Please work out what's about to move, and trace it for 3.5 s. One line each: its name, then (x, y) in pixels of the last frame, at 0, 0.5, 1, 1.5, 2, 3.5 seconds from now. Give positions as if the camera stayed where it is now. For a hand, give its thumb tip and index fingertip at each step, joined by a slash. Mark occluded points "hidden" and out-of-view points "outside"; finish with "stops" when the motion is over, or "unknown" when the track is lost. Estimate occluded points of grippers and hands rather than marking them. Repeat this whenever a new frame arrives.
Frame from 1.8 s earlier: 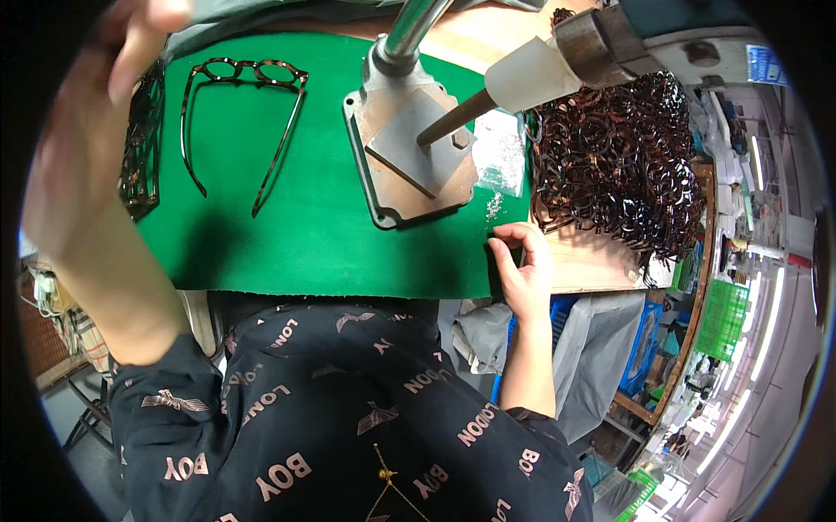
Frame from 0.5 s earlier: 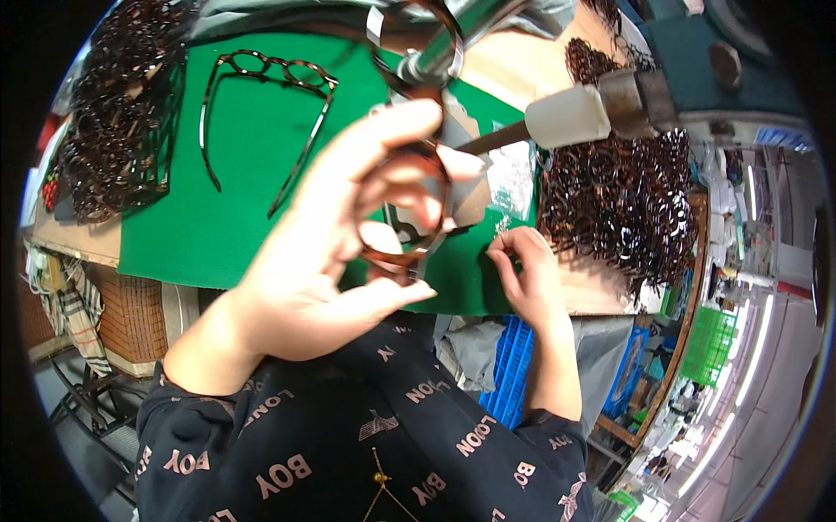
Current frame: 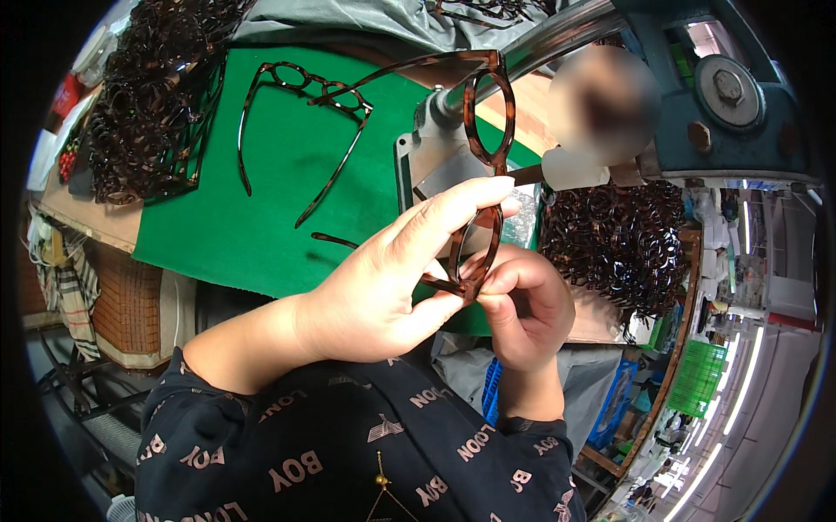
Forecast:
tortoiseshell eyeglass frame: (491, 176) (498, 176) (560, 87) (550, 82) (570, 119) (437, 334)
left hand: (452, 297)/(494, 178) (468, 303)/(504, 169) (578, 229)/(573, 81) (582, 207)/(553, 76) (562, 184)/(546, 61) (476, 365)/(478, 348)
right hand: (475, 291)/(486, 284) (487, 292)/(495, 277) (766, 282)/(776, 256) unknown

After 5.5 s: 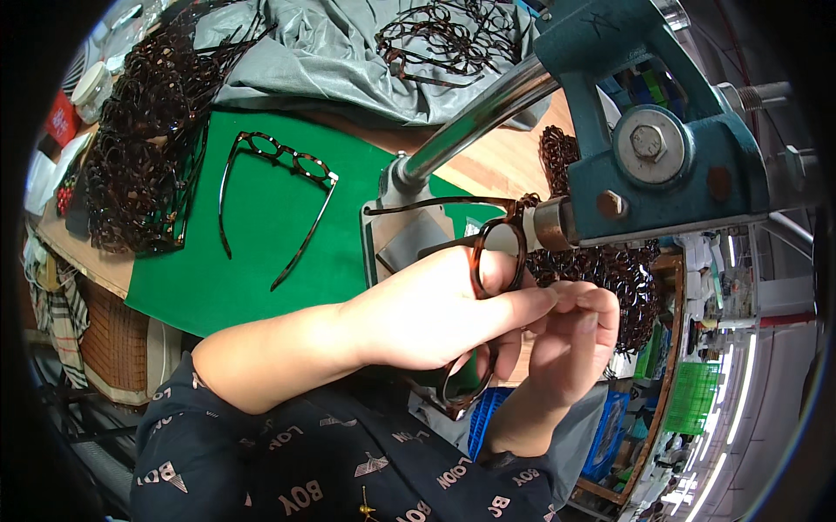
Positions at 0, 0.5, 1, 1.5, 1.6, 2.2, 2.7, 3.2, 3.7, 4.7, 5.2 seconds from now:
tortoiseshell eyeglass frame: (489, 307) (521, 295) (468, 263) (273, 102) (270, 100) (324, 234) (275, 221) stops
tortoiseshell eyeglass frame: (287, 154) (287, 154) (287, 154) (287, 154) (287, 154) (451, 312) (367, 439) (189, 134) (210, 137) (437, 252) (438, 255)
left hand: (547, 297)/(529, 333) (578, 281)/(563, 327) (520, 294)/(501, 315) (253, 125)/(255, 118) (249, 126)/(248, 129) (341, 286)/(328, 248) (311, 452)/(330, 418) (225, 312)/(220, 180) (305, 346)/(254, 155) (416, 362)/(435, 254) (421, 365)/(438, 253)

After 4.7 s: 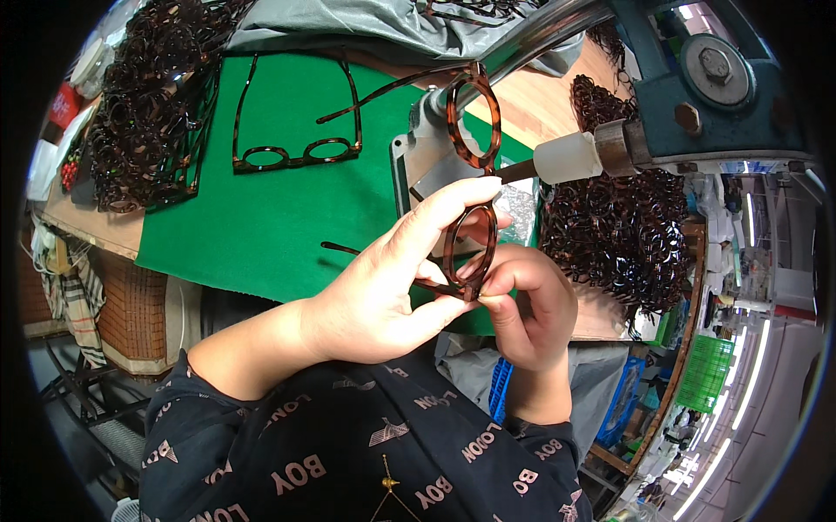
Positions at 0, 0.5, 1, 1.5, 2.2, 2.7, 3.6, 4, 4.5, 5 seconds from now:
tortoiseshell eyeglass frame: (481, 180) (482, 183) (483, 183) (487, 180) (489, 179) (481, 152) (531, 86) (435, 65) (263, 233) (373, 362)
left hand: (456, 301)/(481, 178) (462, 305)/(485, 179) (468, 307)/(491, 175) (469, 305)/(491, 170) (473, 298)/(491, 170) (498, 286)/(490, 136) (587, 194)/(559, 72) (518, 188)/(490, 52) (429, 343)/(458, 279) (437, 413)/(430, 397)
right hand: (474, 296)/(486, 287) (479, 292)/(491, 281) (487, 285)/(495, 277) (487, 284)/(497, 274) (491, 278)/(500, 268) (520, 261)/(519, 260) unknown

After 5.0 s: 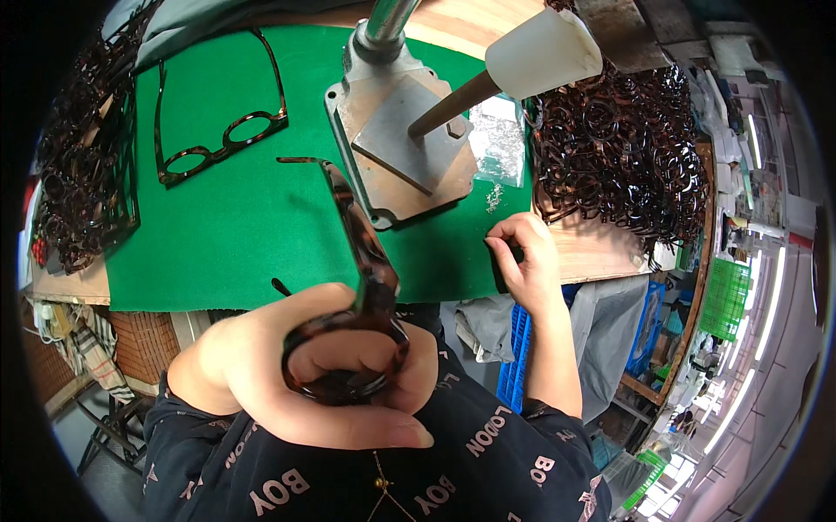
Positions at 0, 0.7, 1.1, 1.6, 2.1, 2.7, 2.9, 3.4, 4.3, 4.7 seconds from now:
tortoiseshell eyeglass frame: (350, 359) (384, 342) (391, 332) (414, 339) (407, 353) (407, 342) (424, 304) (558, 162) (494, 147) (262, 169)
left hand: (402, 444)/(392, 425) (430, 372)/(442, 348) (435, 364)/(443, 344) (454, 355)/(447, 360) (460, 372)/(459, 372) (473, 364)/(484, 358) (506, 304)/(512, 315) (648, 132)/(623, 214) (574, 136)/(541, 241) (301, 147)/(251, 149)
right hand: (494, 241)/(501, 235) (498, 248)/(504, 243) (489, 249)/(496, 245) (440, 266)/(451, 257) (443, 265)/(453, 257) (484, 240)/(462, 204) (540, 225)/(514, 178) (695, 240)/(691, 211) (764, 279)/(788, 202) (517, 234)/(536, 209)

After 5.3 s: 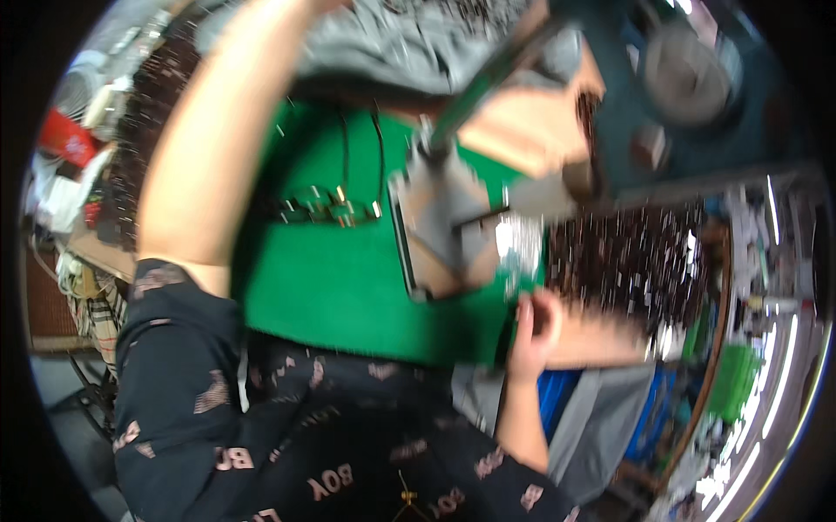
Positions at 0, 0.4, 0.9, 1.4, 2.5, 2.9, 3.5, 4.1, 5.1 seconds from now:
tortoiseshell eyeglass frame: hidden (179, 207) (205, 177) (257, 186) (425, 218) (448, 224) (452, 227) (450, 223) (516, 103)
left hand: outside (141, 224)/(203, 134) (231, 299)/(208, 143) (319, 338)/(260, 153) (421, 347)/(410, 198) (429, 343)/(437, 216) (436, 348)/(442, 220) (447, 348)/(442, 209) (569, 233)/(522, 97)
right hand: (525, 307)/(536, 294) (527, 305)/(534, 296) (525, 297)/(531, 292) (522, 294)/(528, 290) (510, 315)/(513, 312) (445, 339)/(453, 332) (448, 336)/(459, 328) (452, 327)/(462, 319) unknown

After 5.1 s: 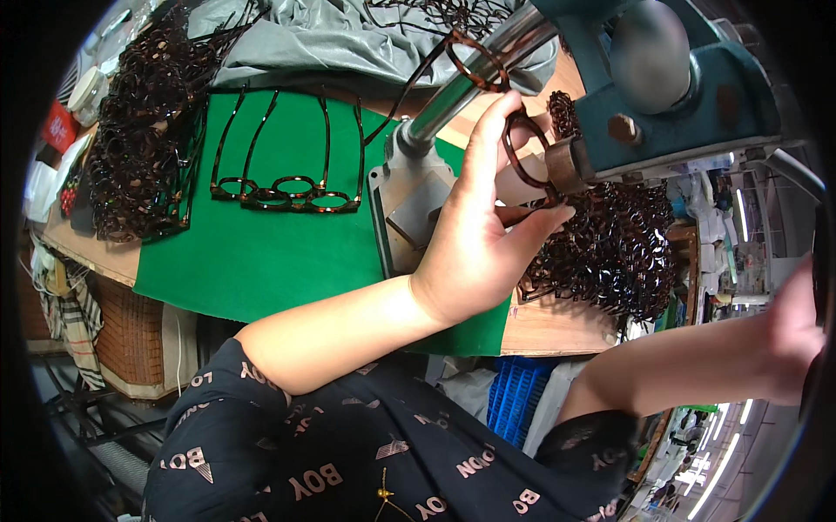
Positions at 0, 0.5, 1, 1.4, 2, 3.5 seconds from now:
tortoiseshell eyeglass frame: (509, 102) (520, 133) (403, 223) (331, 329) (368, 339) (405, 370)
left hand: (552, 220)/(516, 96) (551, 224)/(512, 110) (438, 322)/(451, 207) (383, 410)/(381, 417) (421, 358)/(432, 338) (445, 381)/(451, 381)

